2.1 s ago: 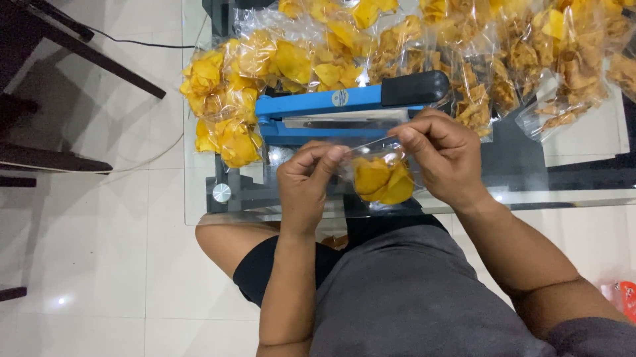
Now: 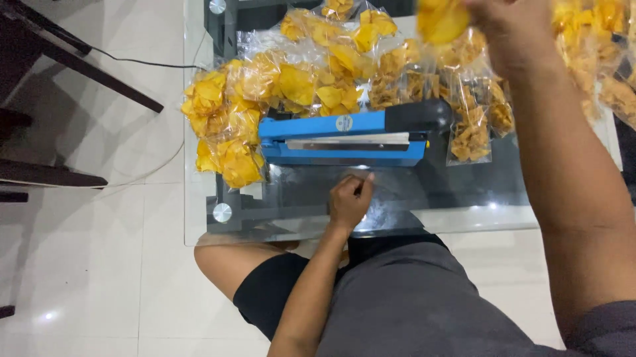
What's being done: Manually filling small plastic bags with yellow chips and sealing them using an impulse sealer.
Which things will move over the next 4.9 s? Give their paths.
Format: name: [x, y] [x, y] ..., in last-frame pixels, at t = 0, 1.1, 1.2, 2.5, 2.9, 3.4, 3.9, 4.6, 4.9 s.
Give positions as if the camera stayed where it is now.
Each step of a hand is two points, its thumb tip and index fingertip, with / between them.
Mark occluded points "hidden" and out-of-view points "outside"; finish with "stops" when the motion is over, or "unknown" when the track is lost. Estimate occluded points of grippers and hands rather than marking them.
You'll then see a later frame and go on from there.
clear bag of yellow chips: [442, 20] [336, 60] stops
clear bag of yellow chips: hidden hidden hidden outside outside [495, 9] [444, 94] [376, 178] [371, 184]
left hand: [371, 179]/[362, 198] [377, 180]/[366, 192] [376, 180]/[366, 191] [378, 179]/[367, 193] [378, 179]/[366, 193] [377, 179]/[368, 191] [372, 179]/[390, 153] [382, 199]/[365, 165] [379, 202]/[360, 168]
right hand: [465, 2]/outside [348, 53]/[351, 40] [347, 54]/[349, 40] outside outside unknown

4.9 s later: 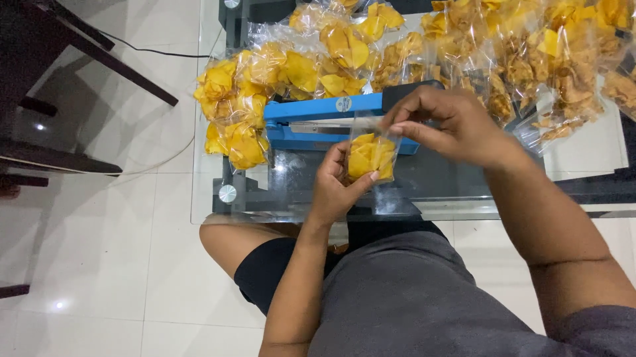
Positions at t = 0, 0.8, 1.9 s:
clear bag of yellow chips: [372, 157] [362, 160] [352, 183]
left hand: [380, 176]/[363, 144] [369, 164]/[355, 140] [337, 175]/[326, 149]
right hand: [393, 127]/[392, 123] [377, 143]/[375, 138] [350, 197]/[343, 168]

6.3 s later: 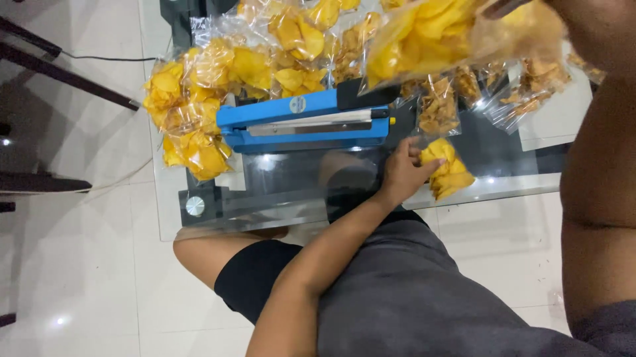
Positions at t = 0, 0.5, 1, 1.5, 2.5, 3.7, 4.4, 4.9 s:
clear bag of yellow chips: [446, 168] [432, 167] stops
clear bag of yellow chips: hidden hidden [296, 123] [300, 159] [292, 163] [297, 169] [305, 164] [302, 175]
left hand: [440, 163]/[415, 140] [392, 195]/[409, 156] [295, 162]/[275, 123] [307, 181]/[284, 134] [258, 160]/[259, 148] [282, 143]/[283, 146] [270, 162]/[264, 147] [267, 158]/[274, 158]

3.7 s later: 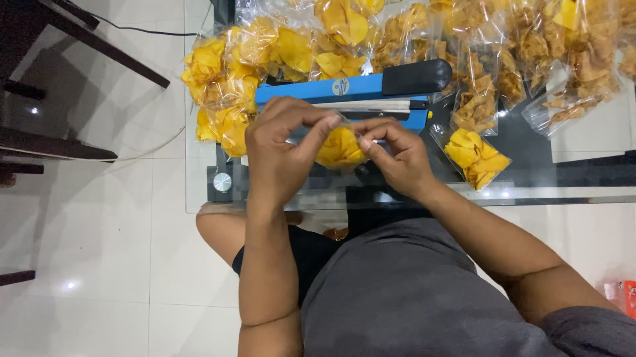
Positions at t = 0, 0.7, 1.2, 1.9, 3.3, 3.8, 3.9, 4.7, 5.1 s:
clear bag of yellow chips: [340, 147] [346, 144] [339, 156] [348, 175] [354, 145] [350, 140] stops
left hand: [335, 116]/[336, 118] [313, 138]/[308, 122] [308, 134]/[314, 135] [320, 149]/[321, 151] [349, 151]/[336, 139] [344, 146]/[333, 133] stops
right hand: [360, 142]/[359, 140] [370, 123]/[369, 121] [368, 134]/[368, 137] [363, 142]/[365, 142] [375, 113]/[371, 109] [404, 115]/[399, 110] [456, 96]/[451, 96] [366, 50]/[390, 57] [364, 61]/[386, 68]

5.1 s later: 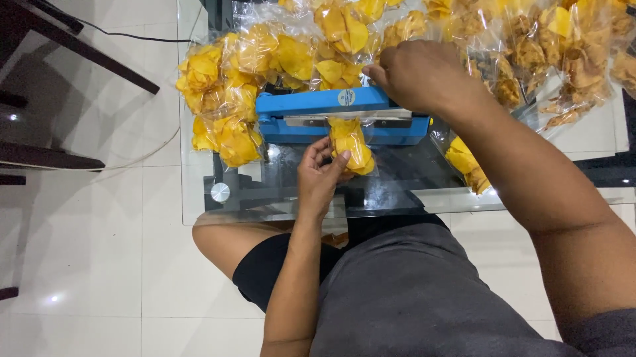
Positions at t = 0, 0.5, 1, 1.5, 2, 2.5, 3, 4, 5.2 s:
clear bag of yellow chips: [351, 145] [351, 148] [352, 151] [350, 153] [351, 145] [354, 164] [351, 176] [369, 165] [366, 173]
left hand: [346, 155]/[332, 136] [345, 157]/[332, 140] [346, 159]/[332, 144] [345, 152]/[340, 143] [343, 146]/[345, 135] [351, 172]/[350, 157] [360, 196]/[345, 169] [360, 162]/[352, 147] [360, 160]/[356, 155]
right hand: [366, 69]/[388, 75] [370, 82]/[360, 72] [360, 97]/[357, 79] [357, 110]/[354, 76] [355, 100]/[351, 57] [368, 86]/[366, 57] [361, 158]/[361, 143] [375, 149]/[370, 145] [386, 156]/[383, 150]

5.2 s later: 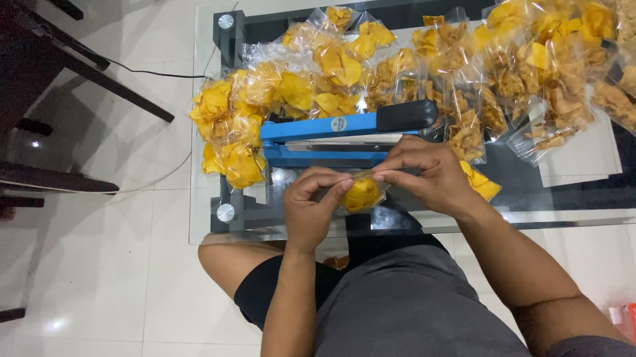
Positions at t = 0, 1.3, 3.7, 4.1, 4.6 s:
clear bag of yellow chips: [360, 193] [317, 42] [287, 41] stops
left hand: [353, 181]/[350, 177] [335, 178]/[295, 167] [348, 169]/[285, 162] stops
right hand: [376, 178]/[374, 172] [371, 11]/[358, 16] outside/[595, 12] [515, 10]/[523, 1] [418, 26]/[432, 6]

